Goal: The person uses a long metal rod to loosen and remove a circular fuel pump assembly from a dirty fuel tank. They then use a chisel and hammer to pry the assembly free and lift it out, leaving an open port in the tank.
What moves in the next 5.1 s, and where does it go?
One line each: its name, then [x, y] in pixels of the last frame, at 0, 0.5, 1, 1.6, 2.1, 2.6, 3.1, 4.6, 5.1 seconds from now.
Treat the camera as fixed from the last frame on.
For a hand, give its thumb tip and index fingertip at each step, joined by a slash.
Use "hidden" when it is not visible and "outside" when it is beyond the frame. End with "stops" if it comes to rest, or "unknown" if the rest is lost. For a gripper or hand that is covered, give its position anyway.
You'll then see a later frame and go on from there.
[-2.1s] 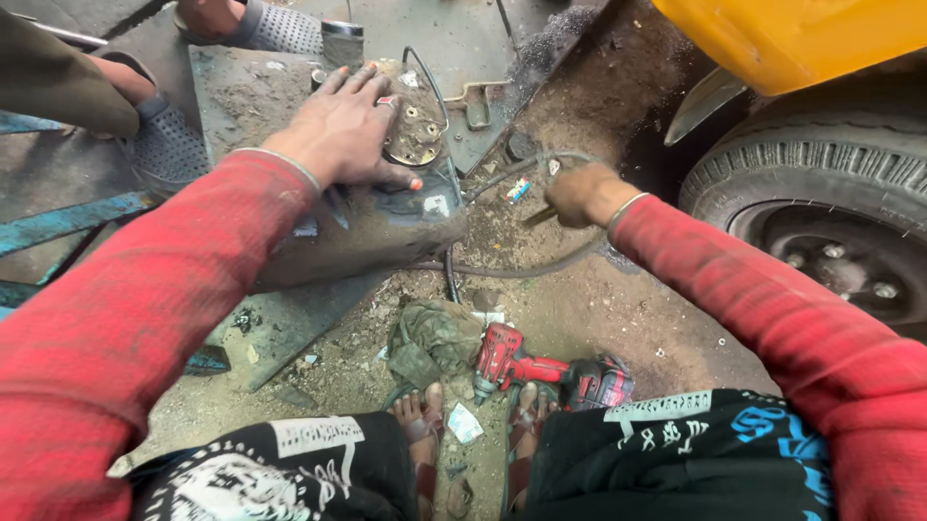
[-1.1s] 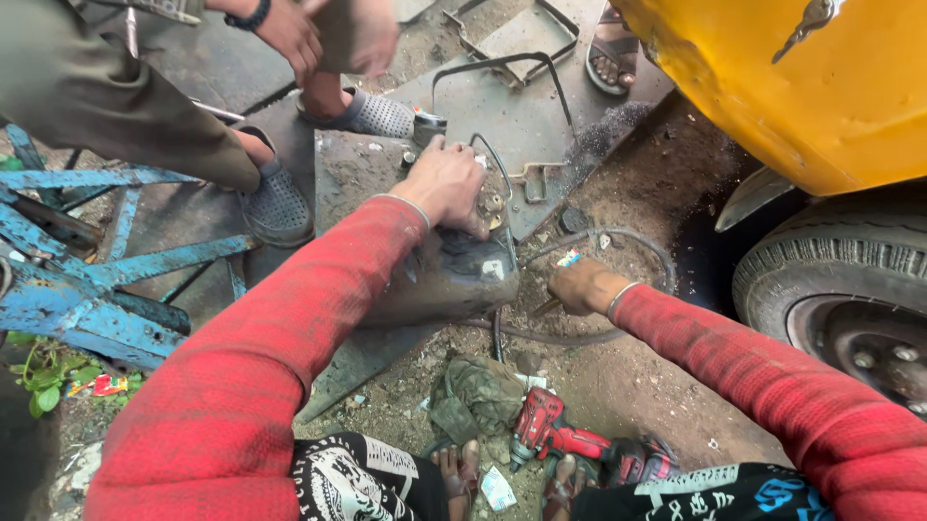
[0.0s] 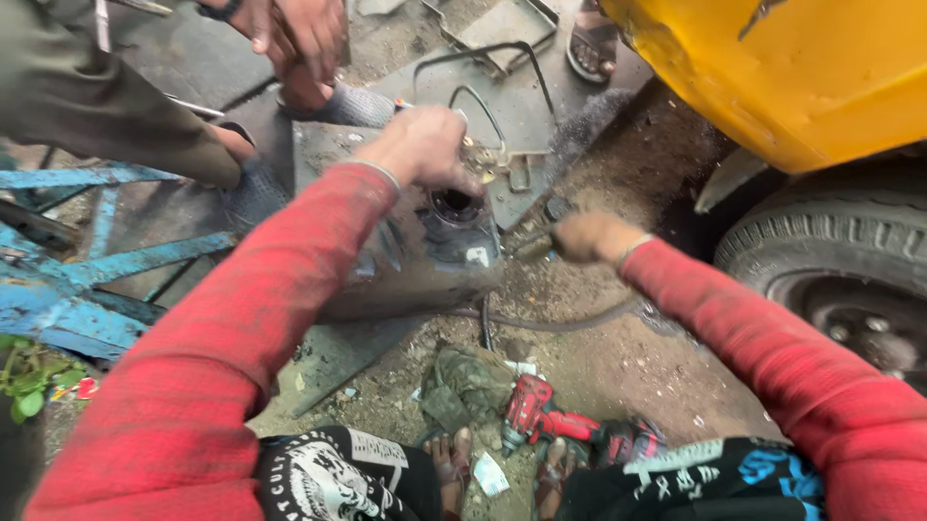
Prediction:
round fuel pump assembly with float arm and wire: [478, 158] [496, 161] [541, 137] [600, 152] [601, 141] [600, 129] [590, 124] [624, 171] [627, 192]
flat metal scraper blade with yellow handle: [535, 249] [562, 178] [594, 151] [639, 113] [647, 127] [650, 101] [649, 87] [692, 139] [695, 166]
left hand: [474, 195]/[445, 148] [494, 190]/[468, 142] [533, 180]/[520, 121] [566, 170]/[537, 96] [486, 195]/[474, 177] [485, 178]/[473, 169] [491, 172]/[475, 156] [486, 185]/[486, 174] [492, 184]/[490, 171]
right hand: [552, 249]/[553, 246] [550, 151]/[580, 193] [546, 113]/[552, 143] [600, 116]/[593, 141] [612, 120]/[600, 139] [616, 102]/[612, 129] [627, 87]/[629, 100] [658, 131]/[642, 139] [662, 166]/[647, 170]

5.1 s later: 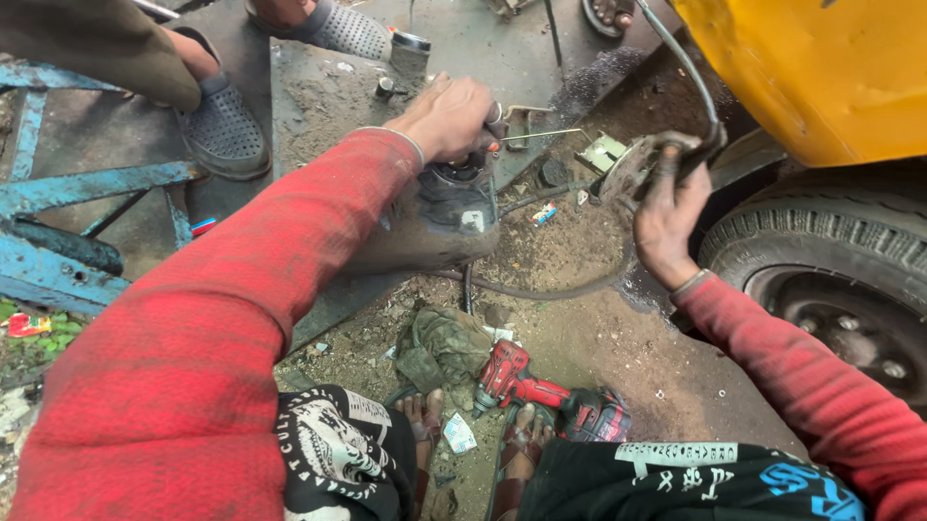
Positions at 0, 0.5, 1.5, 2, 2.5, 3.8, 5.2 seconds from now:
round fuel pump assembly with float arm and wire: [627, 171] [603, 222] [605, 219] [620, 144] [542, 88] hidden hidden
flat metal scraper blade with yellow handle: [698, 153] [649, 202] [651, 192] [663, 122] hidden [596, 28] [543, 124]
left hand: [493, 146]/[492, 132] [492, 171]/[491, 157] [509, 150]/[509, 128] [526, 100]/[524, 86] [409, 8]/outside outside unknown
right hand: [667, 149]/[650, 151] [626, 194]/[607, 200] [623, 189]/[605, 195] [644, 103]/[619, 112] [573, 12]/[553, 34] [575, 34]/[570, 13] [548, 137]/[536, 114]

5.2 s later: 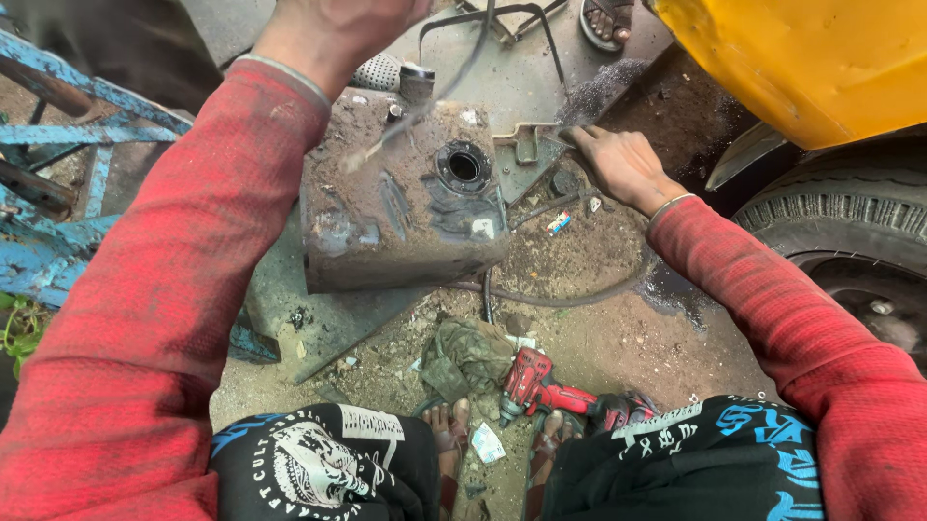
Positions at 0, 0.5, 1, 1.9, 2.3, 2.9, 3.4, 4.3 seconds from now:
flat metal scraper blade with yellow handle: [569, 137] [603, 192] [505, 251] [396, 107] [505, 209] [405, 91] [516, 203] [488, 201]
dirty metal fuel tank: [403, 188] [403, 188] [408, 184] [426, 185] [427, 178] [424, 185] [431, 182] [422, 187]
right hand: [576, 150]/[562, 128] [604, 191]/[617, 185] [542, 271]/[508, 236] [420, 118]/[405, 101] [518, 216]/[496, 192] [408, 86]/[402, 81] [521, 208]/[499, 183] [505, 220]/[491, 184]

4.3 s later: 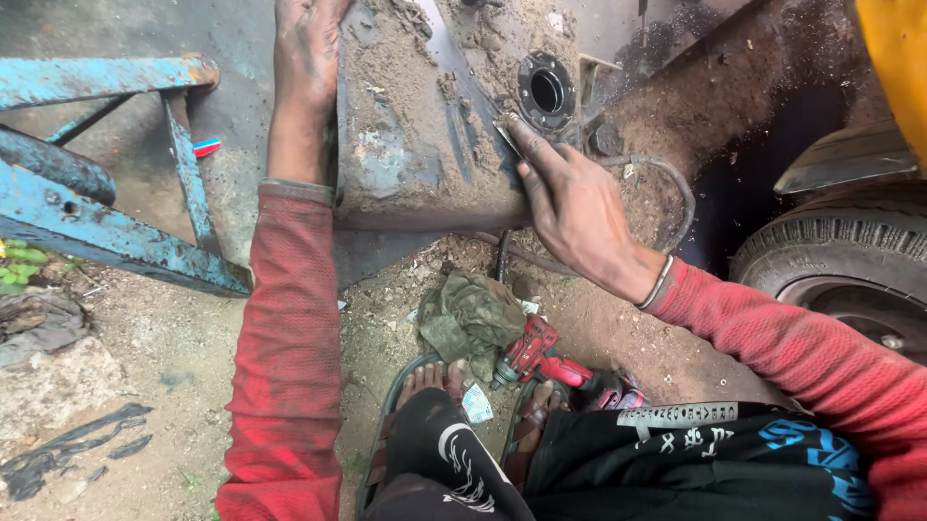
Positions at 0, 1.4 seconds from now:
flat metal scraper blade with yellow handle: [510, 140] [579, 37]
left hand: outside outside/[328, 9]
right hand: [524, 167]/[516, 121] [601, 36]/[583, 48]

